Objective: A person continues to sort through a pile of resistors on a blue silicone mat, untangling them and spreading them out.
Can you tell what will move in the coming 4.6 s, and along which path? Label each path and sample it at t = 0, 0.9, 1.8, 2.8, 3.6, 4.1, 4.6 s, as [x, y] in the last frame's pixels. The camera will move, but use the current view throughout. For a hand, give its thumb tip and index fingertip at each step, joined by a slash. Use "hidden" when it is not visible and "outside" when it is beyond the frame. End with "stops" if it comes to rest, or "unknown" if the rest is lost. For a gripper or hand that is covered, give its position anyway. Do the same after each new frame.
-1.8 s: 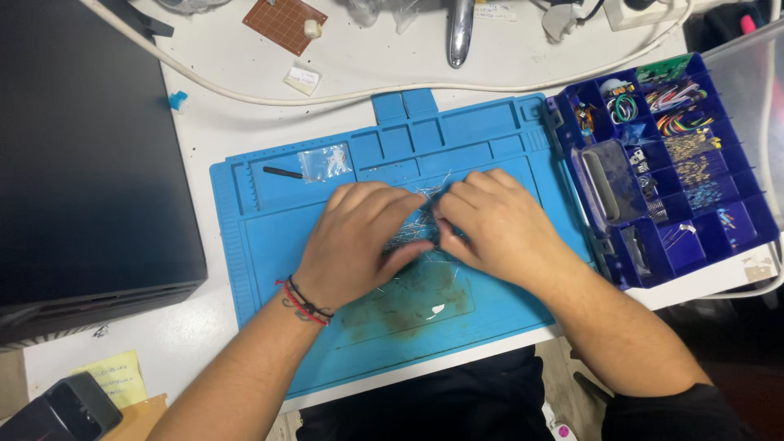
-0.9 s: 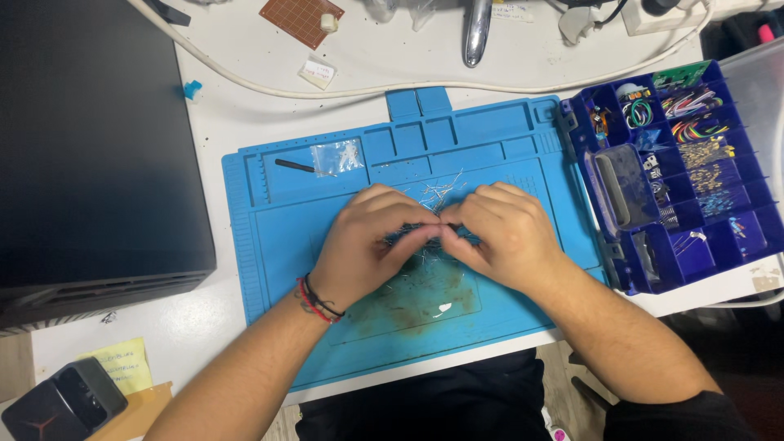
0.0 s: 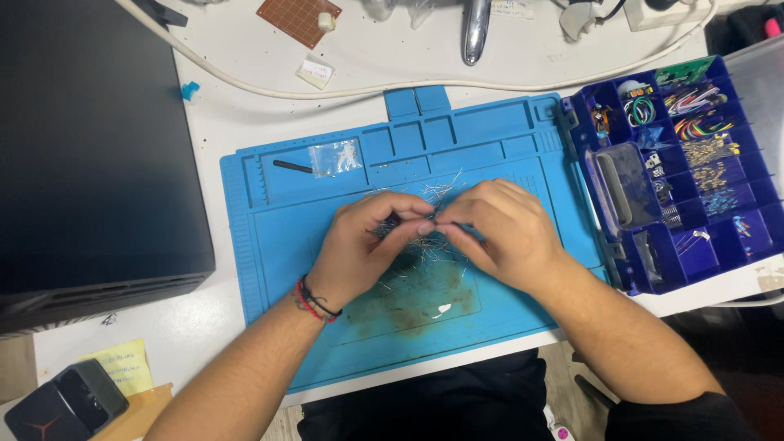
small resistor with wire leads: [435, 222] [449, 215] [438, 236] [498, 212] [731, 174] hidden hidden
left hand: [429, 225]/[433, 211] [412, 212]/[418, 213] [437, 238]/[436, 231] [429, 231]/[429, 231] [429, 226]/[425, 228] [394, 228]/[418, 225] [398, 219]/[403, 226]
right hand: [438, 220]/[438, 222] [473, 212]/[475, 208] [442, 229]/[438, 229] [481, 211]/[487, 212] [757, 175]/[745, 171] outside [684, 433]/outside

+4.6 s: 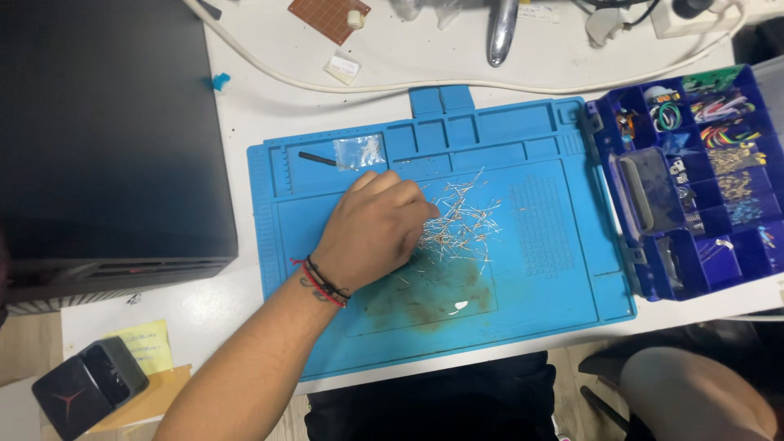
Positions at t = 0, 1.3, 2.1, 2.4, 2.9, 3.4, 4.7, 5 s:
small resistor with wire leads: hidden [438, 199] [447, 199] [450, 209] [447, 215] [447, 218] [435, 212] [440, 218]
left hand: [419, 214]/[423, 221] [426, 214]/[429, 216] [449, 232]/[445, 195] [441, 216]/[449, 207] [439, 214]/[446, 212] [445, 221]/[448, 215] [429, 215]/[430, 208] [433, 222]/[438, 220]
right hand: outside [456, 200]/[438, 185] [456, 198]/[454, 196] [455, 209]/[455, 206] [456, 212]/[453, 211] [450, 217]/[449, 214] [453, 241]/[466, 202] [440, 221]/[440, 212]

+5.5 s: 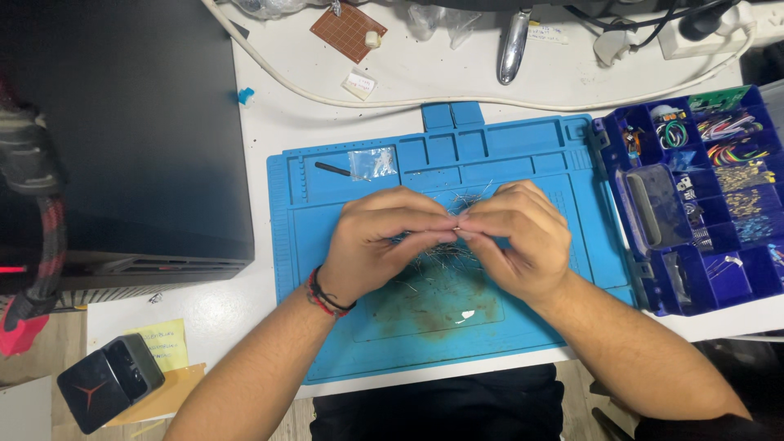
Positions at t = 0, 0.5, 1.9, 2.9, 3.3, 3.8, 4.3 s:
small resistor with wire leads: [457, 229] [457, 227] [462, 235] [458, 250] [463, 255] [460, 260] [463, 255]
left hand: [452, 232]/[457, 226] [445, 227]/[448, 227] [456, 235]/[460, 232] [457, 248]/[451, 253] [462, 255]/[464, 254] [464, 259]/[465, 259] [461, 252]/[463, 255]
right hand: [460, 222]/[457, 223] [463, 224]/[466, 224] [467, 234]/[469, 229] [463, 250]/[468, 239] [459, 253]/[465, 253] [456, 258]/[465, 259] [463, 257]/[468, 249]

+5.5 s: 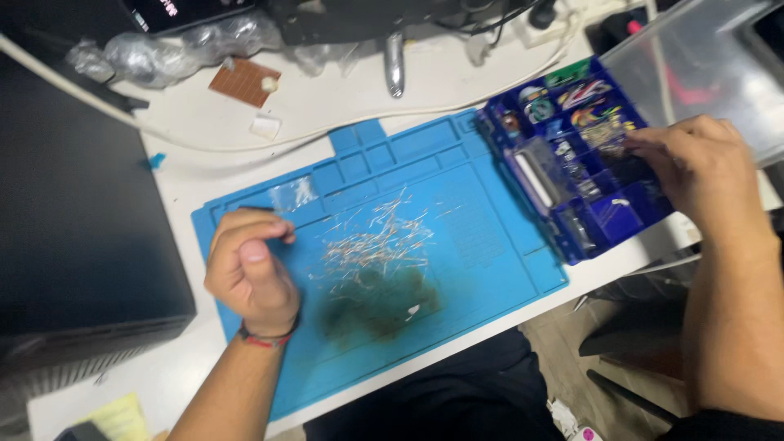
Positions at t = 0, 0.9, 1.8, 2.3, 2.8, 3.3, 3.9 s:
left hand: [252, 240]/[283, 229] [174, 241]/[252, 231] [358, 233]/[361, 228] [353, 236]/[354, 235] [352, 237]/[358, 240] [355, 241]/[357, 244] [358, 241]/[361, 240]
right hand: [640, 146]/[633, 137] [342, 260]/[349, 259] [369, 227]/[372, 226] [375, 229]/[374, 227] [373, 240]/[377, 236] [376, 242]/[380, 237] [370, 242]/[372, 237]

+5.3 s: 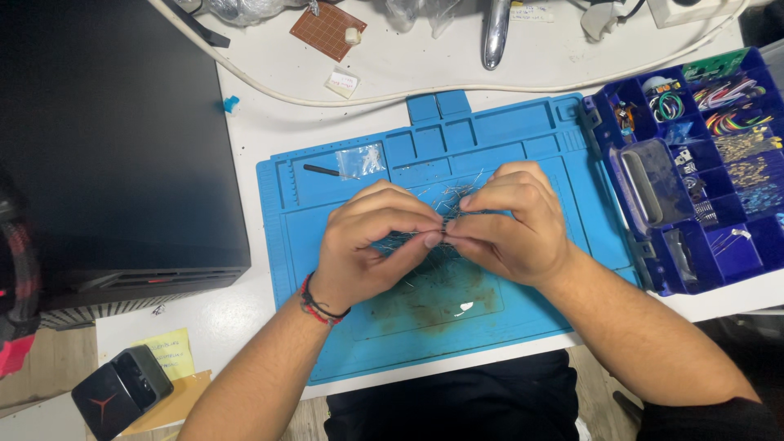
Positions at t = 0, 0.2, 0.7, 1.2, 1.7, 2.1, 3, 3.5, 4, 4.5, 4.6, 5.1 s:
small resistor with wire leads: [443, 233] [445, 234] [440, 232] [440, 242] [444, 236] [503, 242] hidden hidden hidden hidden hidden hidden
small resistor with wire leads: hidden hidden hidden hidden hidden hidden hidden hidden [478, 208] [461, 229] [461, 229] [462, 247]
left hand: [441, 229]/[443, 234] [441, 231]/[444, 237] [436, 229]/[434, 236] [440, 242]/[430, 245] [442, 238]/[441, 236] [438, 246]/[442, 221] [414, 215]/[434, 225] [388, 204]/[416, 225] [436, 214]/[440, 202] [452, 234]/[458, 225] [452, 234]/[459, 229] [456, 247]/[461, 249]
right hand: [444, 234]/[451, 227] [445, 234]/[453, 230] [446, 240]/[454, 227] [446, 241]/[453, 239] [447, 242]/[449, 226] [512, 245]/[524, 242] outside [493, 215]/[494, 207] [483, 209]/[487, 204] [465, 222]/[472, 227] [463, 223]/[470, 228] [456, 243]/[468, 251]

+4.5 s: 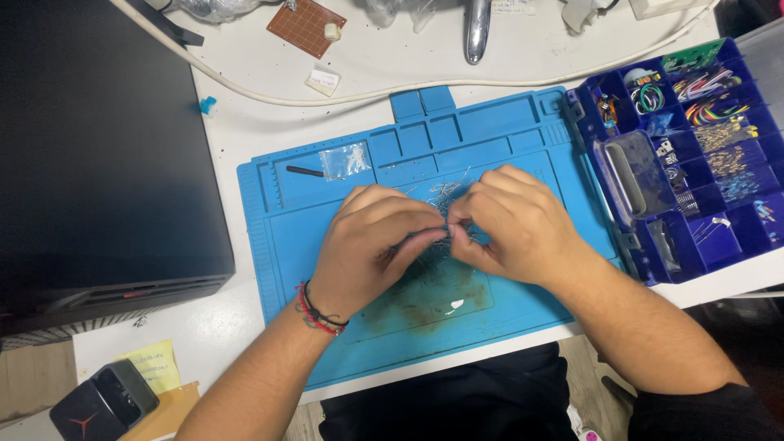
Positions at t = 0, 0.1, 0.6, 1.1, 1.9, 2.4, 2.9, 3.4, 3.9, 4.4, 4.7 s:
small resistor with wire leads: [447, 228] [447, 228] [448, 247] [450, 249] [449, 249] [446, 248] [444, 249] [443, 249] [574, 220] [757, 165] hidden
left hand: [438, 233]/[443, 224] [438, 233]/[445, 228] [442, 247]/[447, 249] [445, 253]/[449, 250] [443, 252]/[450, 245] [440, 247]/[442, 245] [440, 247]/[437, 249] [438, 247]/[434, 248] [428, 233]/[432, 209] [426, 233]/[450, 244] [419, 229]/[444, 244]
right hand: [451, 220]/[458, 225] [449, 222]/[455, 226] [442, 242]/[454, 250] [449, 249]/[458, 251] [447, 250]/[458, 246] [448, 250]/[458, 243] [447, 249]/[456, 247] [457, 255]/[468, 247] [628, 223]/[619, 220] outside outside

